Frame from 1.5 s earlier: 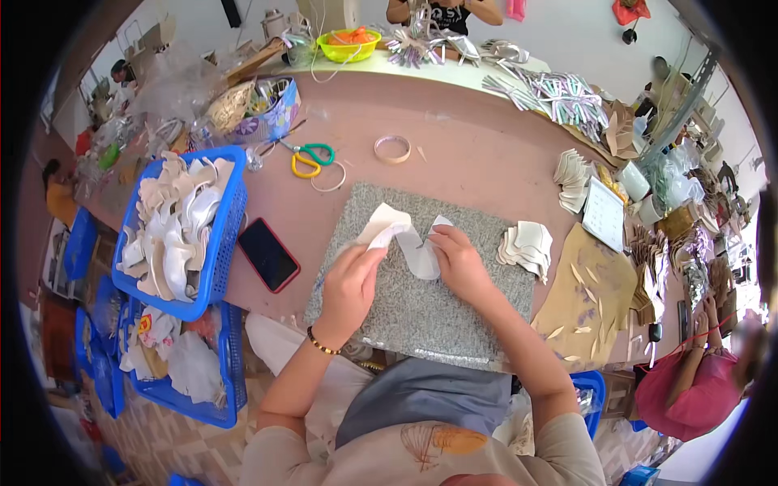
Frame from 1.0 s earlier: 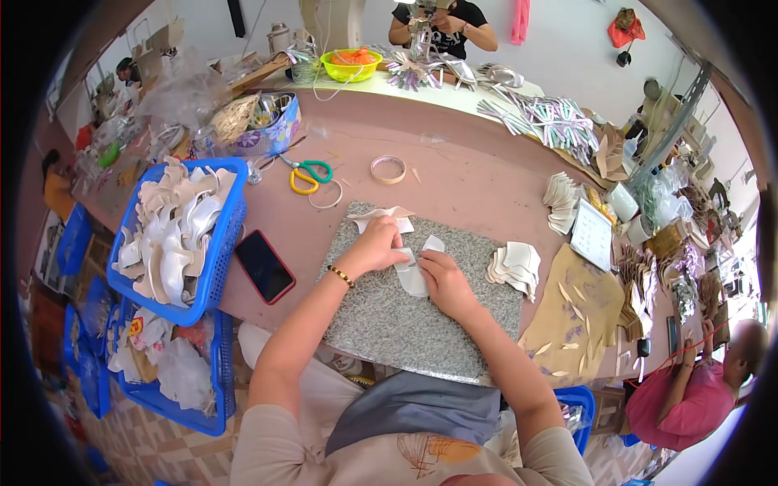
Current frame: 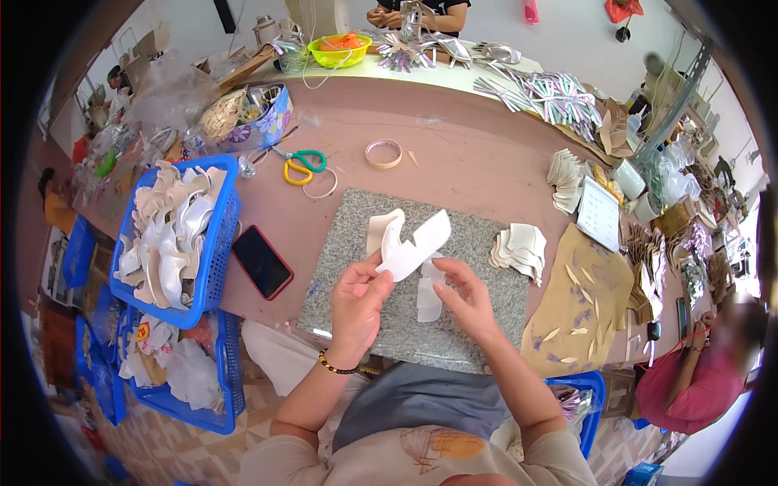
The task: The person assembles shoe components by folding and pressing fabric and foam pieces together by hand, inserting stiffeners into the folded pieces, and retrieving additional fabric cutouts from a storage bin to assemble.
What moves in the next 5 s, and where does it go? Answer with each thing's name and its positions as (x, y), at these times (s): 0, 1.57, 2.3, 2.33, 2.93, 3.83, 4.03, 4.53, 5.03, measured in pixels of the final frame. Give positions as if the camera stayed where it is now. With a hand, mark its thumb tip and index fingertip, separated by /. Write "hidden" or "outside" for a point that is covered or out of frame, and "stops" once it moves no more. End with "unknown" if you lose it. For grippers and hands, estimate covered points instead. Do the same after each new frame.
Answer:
white and beige shoe heel piece: (385, 233) (407, 249) (414, 268) (414, 268) (399, 322) (400, 292) (398, 294) (400, 290) (404, 290)
translucent white stiffener: (416, 245) (402, 282) (401, 280) (404, 279) (409, 318) (421, 299) stops
translucent white stiffener: (429, 292) (433, 271) stops
left hand: (385, 276)/(379, 272) (392, 291)/(391, 267) (385, 285)/(395, 265) (387, 285)/(395, 265) (395, 316)/(399, 295) (417, 307)/(417, 286) (415, 310)/(416, 291) (415, 297)/(410, 288) (416, 297)/(411, 288)
right hand: (435, 285)/(436, 266) (416, 307)/(418, 312) (412, 308)/(421, 316) (412, 308)/(422, 316) (434, 326)/(441, 314) (438, 319)/(437, 320) (437, 319)/(437, 321) (435, 309)/(439, 313) (441, 303)/(446, 309)

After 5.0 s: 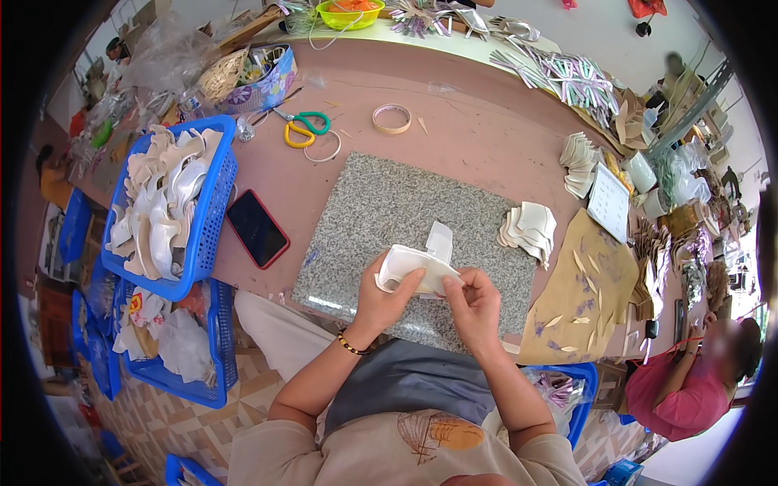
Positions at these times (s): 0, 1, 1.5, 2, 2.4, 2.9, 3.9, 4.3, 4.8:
white and beige shoe heel piece: (406, 265) (420, 284) (426, 298) (412, 302) (423, 281) (428, 297) (398, 311) (396, 282) (411, 270)
translucent white stiffener: (428, 273) (425, 276) (439, 288) hidden hidden hidden hidden hidden hidden
left hand: (419, 273)/(414, 262) (422, 287)/(422, 276) (422, 304)/(423, 285) (402, 297)/(391, 296) (397, 286)/(391, 270) (408, 302)/(423, 290) (378, 299)/(385, 302) (385, 289)/(380, 281) (425, 304)/(429, 302)
right hand: (445, 281)/(450, 287) (433, 293)/(432, 278) (434, 291)/(432, 283) (441, 297)/(446, 292) (450, 287)/(427, 281) (452, 315)/(433, 302) (442, 314)/(430, 305) (441, 284)/(440, 261) (453, 313)/(447, 300)

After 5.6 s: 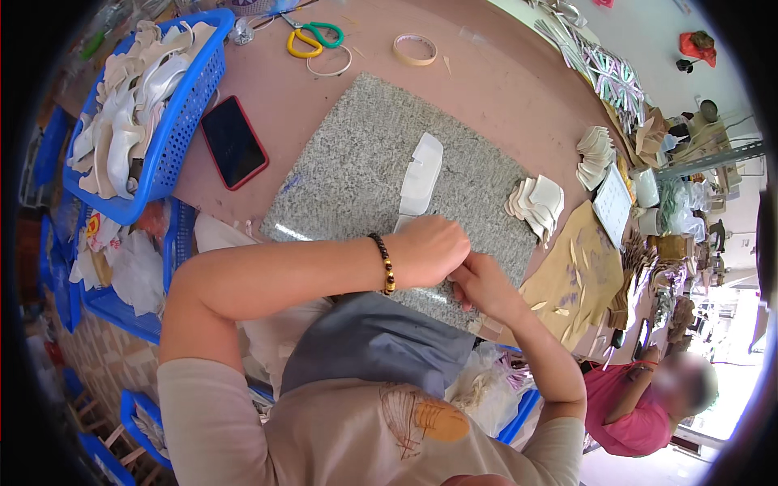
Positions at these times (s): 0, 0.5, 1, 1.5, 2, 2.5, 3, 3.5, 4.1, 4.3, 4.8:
white and beige shoe heel piece: (404, 224) (407, 223) (411, 220) (460, 247) (448, 238) (442, 235) (433, 227) (428, 228) (421, 226) (436, 248) (423, 273)
left hand: (439, 258)/(443, 250) (439, 262)/(443, 259) (439, 267)/(442, 261) (427, 260)/(430, 252) (413, 238)/(416, 233) (403, 230)/(404, 225) (399, 226)/(392, 215) (391, 231)/(384, 217) (386, 235)/(382, 215) (392, 292)/(397, 277) (401, 291)/(410, 283)
right hand: (452, 264)/(454, 276) (454, 268)/(460, 286) (445, 294)/(449, 270) (436, 295)/(441, 264) (431, 287)/(434, 252) (419, 287)/(422, 253) (411, 277)/(412, 243) (407, 271)/(407, 241) (416, 267)/(414, 246) (434, 282)/(426, 268) (432, 265)/(446, 256)

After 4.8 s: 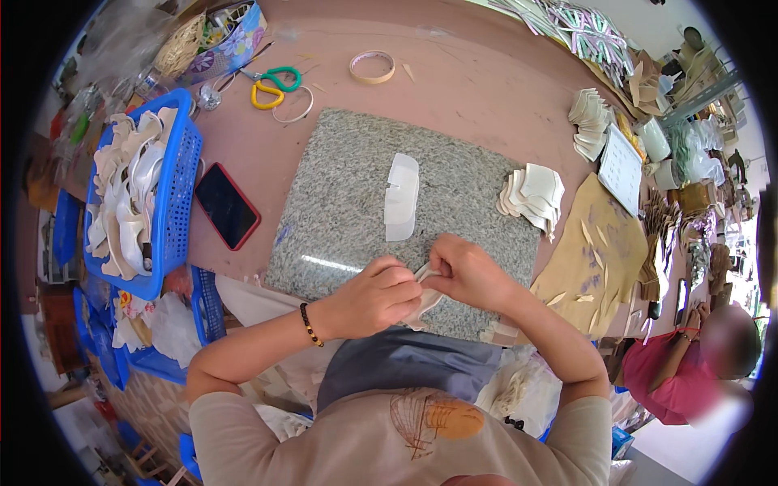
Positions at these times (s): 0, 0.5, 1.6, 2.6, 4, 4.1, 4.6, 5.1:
white and beige shoe heel piece: (424, 292) (408, 285) (391, 282) (388, 275) (102, 208) (97, 230) hidden hidden
stack of white fabric pieces: (532, 197) (532, 197) (532, 197) (532, 197) (532, 197) (532, 197) (529, 199) (505, 216)
left hand: (405, 313)/(413, 305) (400, 306)/(409, 292) (385, 304)/(396, 291) (393, 304)/(384, 278) (92, 213)/(95, 213) (111, 220)/(112, 226) (187, 195)/(183, 177) (497, 196)/(495, 152)
right hand: (433, 282)/(444, 271) (436, 310)/(434, 279) (386, 300)/(382, 286) (412, 242)/(394, 257) (550, 222)/(550, 214) (570, 213)/(571, 205) (541, 198)/(545, 188) (500, 228)/(527, 204)

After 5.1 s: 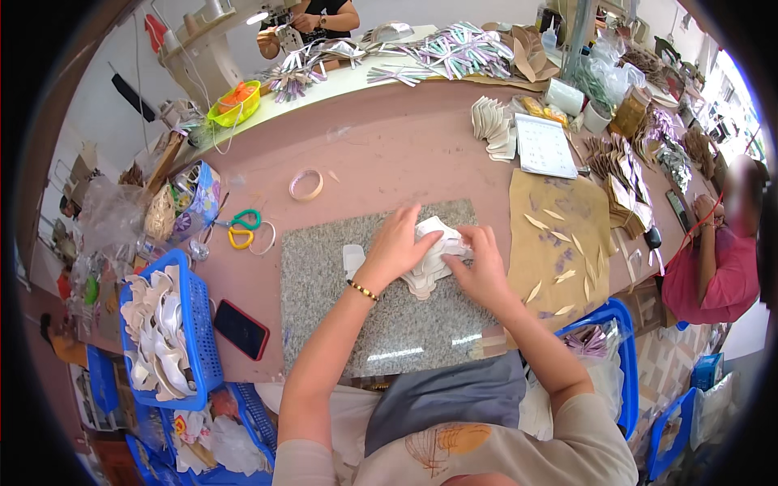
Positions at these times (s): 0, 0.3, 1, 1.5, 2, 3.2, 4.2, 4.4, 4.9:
stack of white fabric pieces: (435, 253) (434, 246) (429, 252) (409, 266) (420, 255) (479, 232) (432, 245) stops
white and beige shoe heel piece: hidden hidden (414, 308) (396, 333) (398, 320) (479, 368) (398, 342) (393, 341) (382, 300)
small leaf-shaped foam insert: hidden hidden hidden hidden (535, 220) (535, 220) (527, 224) (528, 227) (498, 252)
left hand: (432, 239)/(415, 207) (435, 255)/(416, 214) (409, 327)/(410, 328) (396, 360)/(396, 364) (399, 351)/(380, 341) (465, 385)/(478, 373) (385, 362)/(376, 352) (380, 361)/(371, 353) (375, 324)/(380, 310)
right hand: (447, 263)/(456, 232) (450, 262)/(470, 232) (432, 247)/(437, 220) (411, 255)/(419, 220) (425, 246)/(431, 215) (465, 242)/(521, 204) (531, 229)/(535, 226) (531, 232)/(536, 232) (497, 263)/(500, 259)

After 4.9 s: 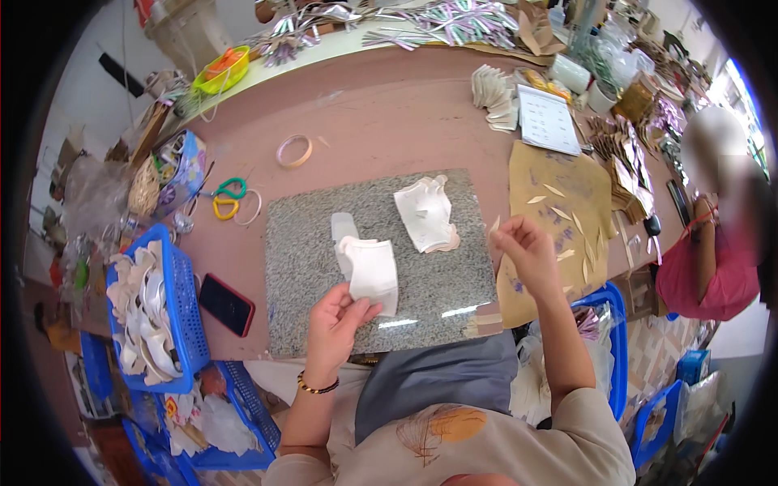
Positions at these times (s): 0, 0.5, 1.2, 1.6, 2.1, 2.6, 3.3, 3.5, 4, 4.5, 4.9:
white and beige shoe heel piece: (371, 273) (392, 261) (392, 264) (393, 265) (390, 266) (388, 270) (385, 273) (384, 273) (358, 278) (370, 344) (309, 284)
small leaf-shaped foam insert: (496, 226) (392, 290) (391, 289) (387, 290) (385, 290) (385, 295) (382, 301) (380, 301) hidden hidden hidden
left hand: (364, 299)/(369, 284) (386, 299)/(397, 278) (391, 299)/(401, 283) (387, 297)/(399, 286) (390, 306)/(397, 280) (388, 312)/(395, 283) (385, 311)/(387, 290) (383, 311)/(384, 291) (338, 295)/(351, 286) (354, 358)/(344, 340) (311, 315)/(308, 311)
right hand: (494, 237)/(497, 233) (402, 291)/(404, 291) (402, 297)/(405, 293) (404, 301)/(397, 286) (403, 302)/(394, 283) (403, 299)/(395, 282) (395, 291)/(397, 287) (392, 293)/(394, 290) (382, 311)/(381, 290) (378, 335)/(372, 327) (354, 224)/(359, 190)

